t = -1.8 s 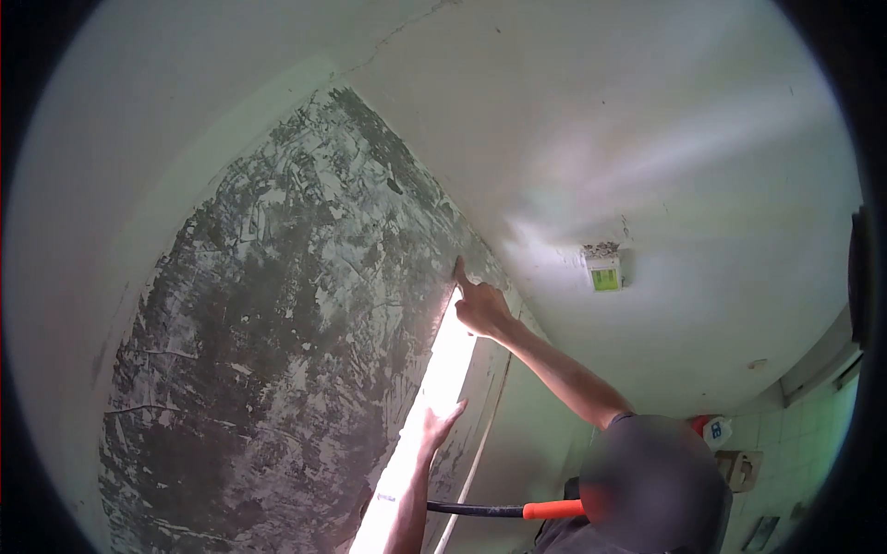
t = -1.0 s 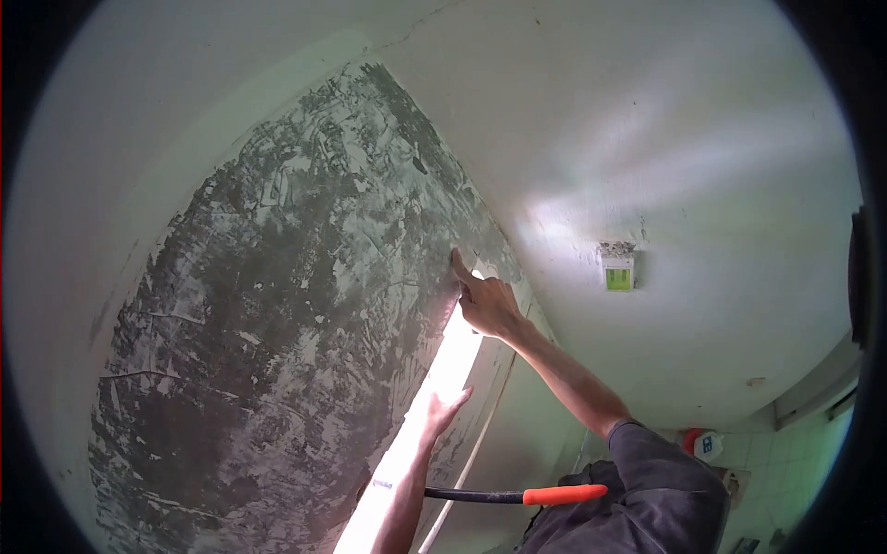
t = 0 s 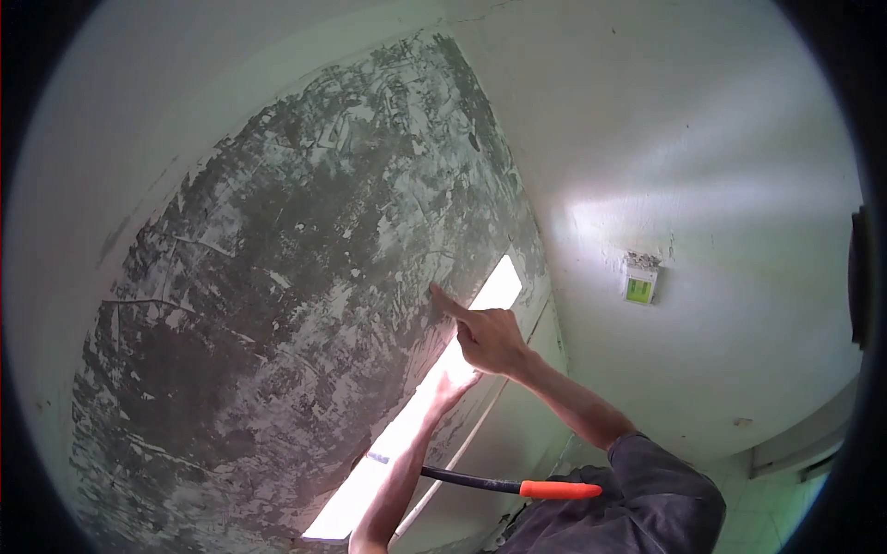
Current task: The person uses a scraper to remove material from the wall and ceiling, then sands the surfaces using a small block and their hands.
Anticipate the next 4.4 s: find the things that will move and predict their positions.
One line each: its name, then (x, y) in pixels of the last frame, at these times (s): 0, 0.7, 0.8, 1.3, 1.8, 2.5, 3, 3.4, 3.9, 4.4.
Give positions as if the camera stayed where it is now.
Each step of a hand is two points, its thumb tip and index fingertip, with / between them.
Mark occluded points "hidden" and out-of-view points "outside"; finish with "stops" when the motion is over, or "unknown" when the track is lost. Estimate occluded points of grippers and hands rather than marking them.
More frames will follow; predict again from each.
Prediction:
small dark sanding block: hidden (498, 225) (469, 237) (471, 242) (444, 299) (478, 229) (500, 183) (476, 164) (497, 180) (480, 198)
left hand: (486, 371)/(466, 344) (481, 373)/(467, 364) (482, 374)/(467, 364) (480, 372)/(469, 361) (479, 371)/(467, 353) (480, 373)/(463, 358) (480, 376)/(466, 368) (480, 375)/(466, 370) (481, 374)/(463, 365) (481, 371)/(463, 356)
right hand: (466, 329)/(441, 284) (502, 235)/(501, 215) (486, 245)/(482, 227) (473, 281)/(462, 274) (470, 295)/(460, 284) (486, 243)/(478, 239) (502, 181)/(498, 171) (477, 198)/(470, 183) (485, 197)/(485, 196) (479, 200)/(476, 180)

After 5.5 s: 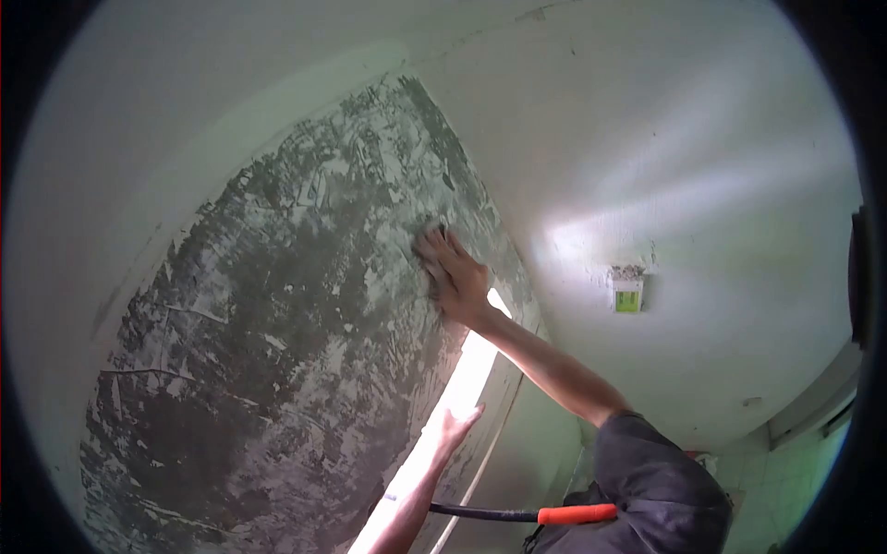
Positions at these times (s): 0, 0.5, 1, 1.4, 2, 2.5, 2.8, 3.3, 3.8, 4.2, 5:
small dark sanding block: (431, 241) (442, 179) (462, 198) (433, 176) (444, 178) (389, 199) (405, 185) (421, 162) (390, 163) (386, 168) (346, 162)
right hand: (443, 253)/(435, 237) (442, 208)/(434, 190) (457, 206)/(450, 193) (437, 191)/(429, 172) (438, 201)/(429, 185) (411, 207)/(400, 191) (418, 196)/(408, 178) (420, 178)/(404, 160) (406, 182)/(391, 167) (401, 187)/(380, 168) (361, 175)/(351, 157)

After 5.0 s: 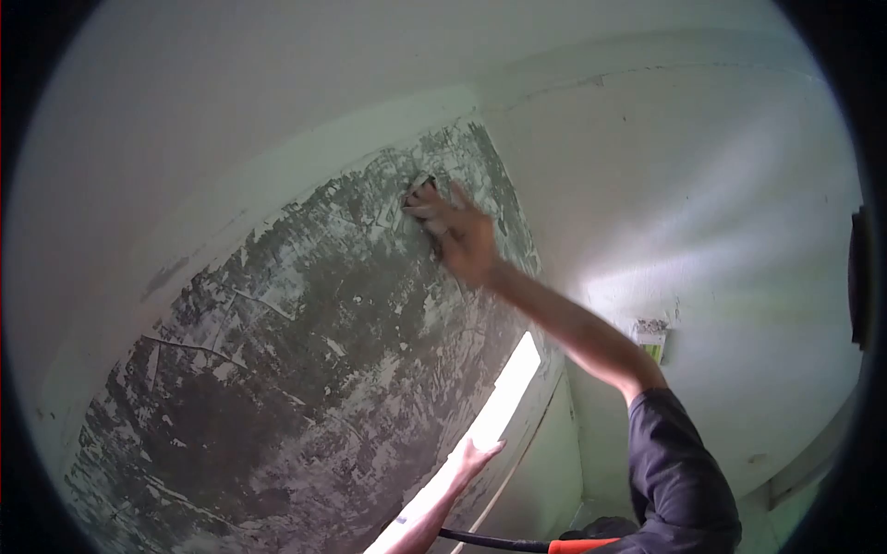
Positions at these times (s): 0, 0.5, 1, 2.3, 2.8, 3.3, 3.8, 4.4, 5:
small dark sanding block: (423, 194) (475, 134) (461, 135) (481, 123) (437, 145) (486, 136) (511, 210) (506, 168) (507, 149)
right hand: (436, 208)/(426, 190) (472, 150)/(465, 141) (471, 146)/(474, 129) (479, 143)/(481, 137) (445, 178)/(444, 148) (486, 156)/(486, 127) (516, 204)/(518, 200) (511, 169)/(514, 163) (512, 167)/(512, 156)

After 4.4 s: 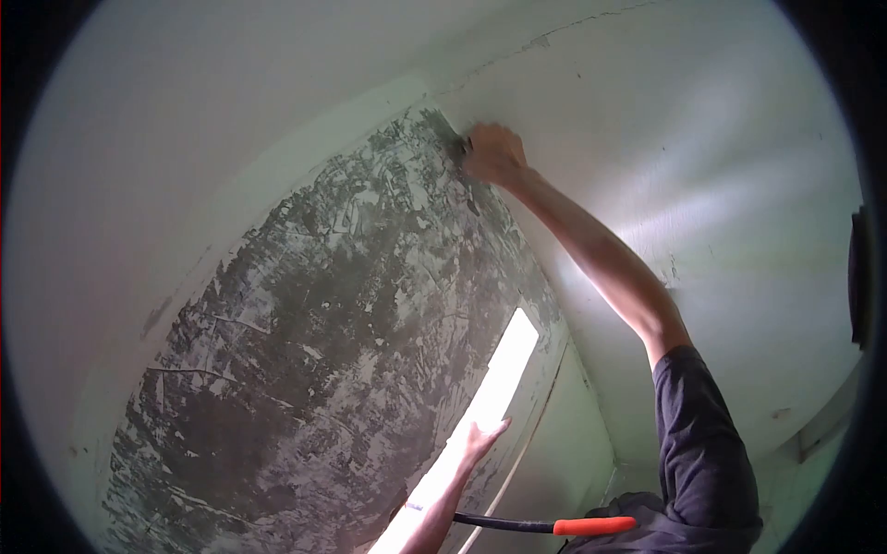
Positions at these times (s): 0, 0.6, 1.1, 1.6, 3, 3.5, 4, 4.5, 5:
small dark sanding block: (464, 148) (463, 129) (513, 231) (522, 252) (487, 174) (526, 230) (439, 133) (415, 138) (438, 124)
right hand: (468, 149)/(472, 142) (470, 146)/(469, 135) (514, 219)/(506, 208) (521, 242)/(509, 224) (490, 184)/(482, 168) (521, 231)/(515, 219) (437, 148)/(435, 133) (425, 154)/(417, 126) (435, 144)/(434, 124)

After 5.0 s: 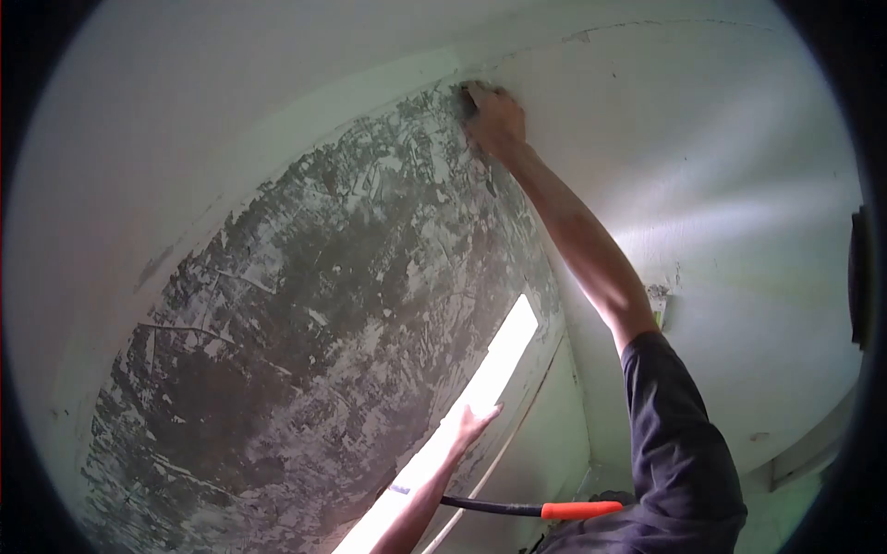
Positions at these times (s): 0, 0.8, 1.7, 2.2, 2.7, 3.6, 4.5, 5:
small dark sanding block: (468, 101) (463, 100) (462, 109) (434, 139) (444, 157) (472, 171) (459, 148) (448, 161)
right hand: (463, 120)/(464, 100) (458, 113)/(459, 93) (461, 131)/(451, 101) (458, 155)/(446, 129) (471, 161)/(451, 134) (479, 179)/(466, 152) (466, 170)/(464, 145) (462, 189)/(455, 154)

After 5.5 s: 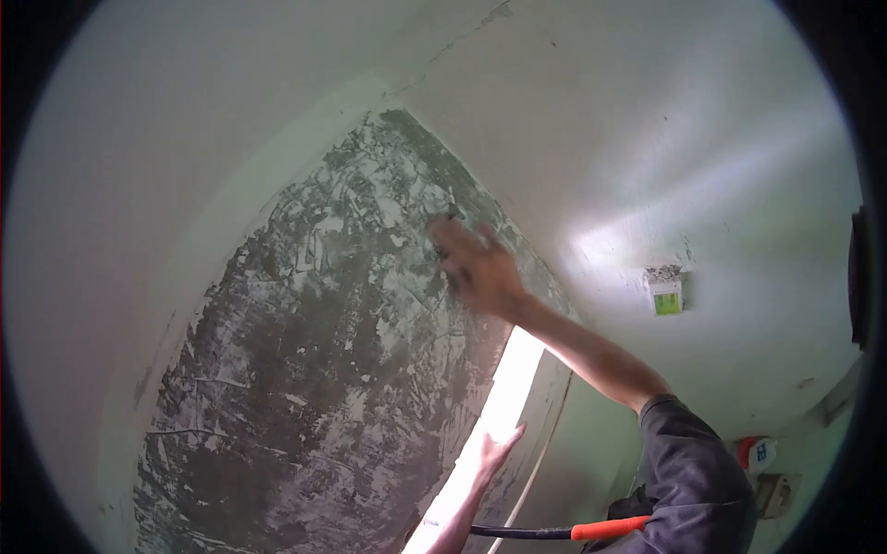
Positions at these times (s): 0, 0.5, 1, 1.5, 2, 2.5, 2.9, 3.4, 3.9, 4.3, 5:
small dark sanding block: (443, 233) (441, 179) (483, 222) (424, 221) (478, 212) (437, 261) (445, 258) (396, 227) (396, 225) (397, 260) (376, 217)
right hand: (444, 248)/(435, 212) (442, 211)/(442, 184) (476, 231)/(474, 205) (446, 241)/(439, 212) (466, 235)/(458, 216) (455, 272)/(436, 250) (447, 263)/(427, 243) (418, 248)/(402, 229) (413, 258)/(392, 235) (410, 277)/(388, 253) (383, 221)/(364, 206)

